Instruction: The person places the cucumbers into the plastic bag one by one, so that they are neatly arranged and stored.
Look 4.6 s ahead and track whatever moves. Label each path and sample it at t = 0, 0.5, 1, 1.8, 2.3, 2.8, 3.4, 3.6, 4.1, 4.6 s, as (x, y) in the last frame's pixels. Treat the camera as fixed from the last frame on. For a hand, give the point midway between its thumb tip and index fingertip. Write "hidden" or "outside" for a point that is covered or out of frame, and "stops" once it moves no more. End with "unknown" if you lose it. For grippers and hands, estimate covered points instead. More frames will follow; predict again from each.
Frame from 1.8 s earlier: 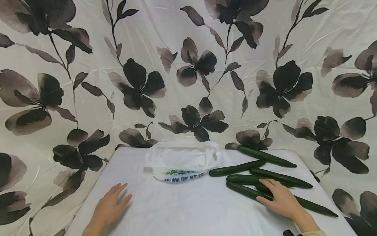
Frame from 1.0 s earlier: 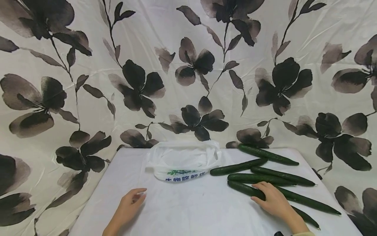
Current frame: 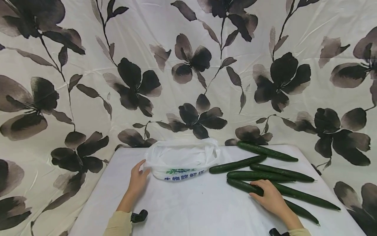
long curved dark green cucumber: (272, 197) (272, 197) (272, 198) (272, 198) (271, 199) (268, 198) (252, 186) (245, 181) (228, 173) (213, 168)
left hand: (142, 163) (145, 156) (150, 154) (151, 156) (152, 159) stops
right hand: (243, 187) (246, 189) (250, 190) (250, 191) (250, 192) (247, 192) (234, 183) (228, 180) (214, 174) (201, 169)

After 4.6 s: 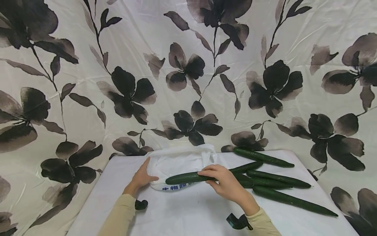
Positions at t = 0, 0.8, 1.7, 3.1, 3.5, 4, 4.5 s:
long curved dark green cucumber: (209, 176) (187, 165) (169, 152) (166, 153) (171, 154) (176, 156) (177, 158)
right hand: (196, 177) (177, 166) (161, 154) (158, 154) (163, 155) (169, 156) (169, 158)

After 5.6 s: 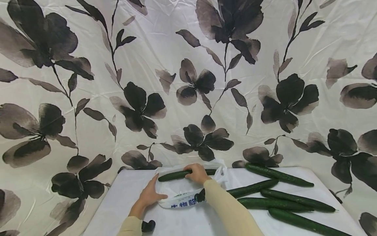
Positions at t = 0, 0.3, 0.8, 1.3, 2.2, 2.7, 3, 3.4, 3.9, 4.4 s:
right hand: (179, 172) (182, 172) (192, 171) (195, 170) (201, 169) (202, 168) (202, 167) (200, 186) (206, 189) (227, 194)

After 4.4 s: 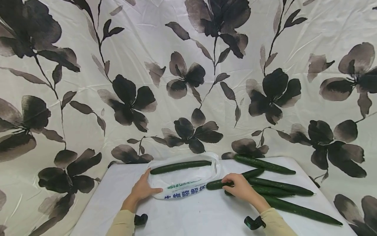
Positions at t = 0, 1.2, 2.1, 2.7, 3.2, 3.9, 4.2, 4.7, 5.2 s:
long tapered dark green cucumber: (297, 209) (297, 209) (296, 208) (280, 200) (257, 188) (224, 177) (209, 173) (192, 166) (183, 165)
right hand: (216, 184) (279, 201) (271, 201) (257, 194) (234, 185) (206, 177) (195, 173) (179, 167) (170, 166)

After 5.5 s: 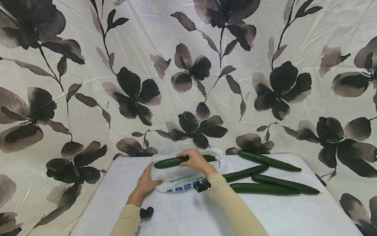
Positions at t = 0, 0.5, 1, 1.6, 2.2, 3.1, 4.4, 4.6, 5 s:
right hand: (172, 161) (171, 162) (171, 162) (171, 164) (170, 164) (168, 165) (184, 160) (187, 162) (188, 162)

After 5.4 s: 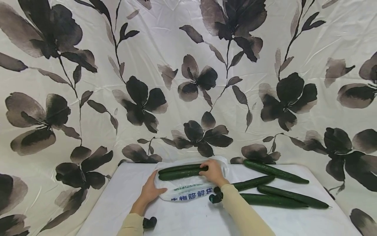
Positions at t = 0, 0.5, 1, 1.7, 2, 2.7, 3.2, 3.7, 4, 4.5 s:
straight dark green cucumber: (269, 200) (269, 200) (269, 200) (269, 200) (270, 201) (270, 205) (267, 207) (248, 206) (236, 201) (216, 192)
right hand: (194, 169) (200, 173) (218, 182) (249, 196) (260, 199) (263, 204) (258, 204) (243, 203) (230, 198) (213, 191)

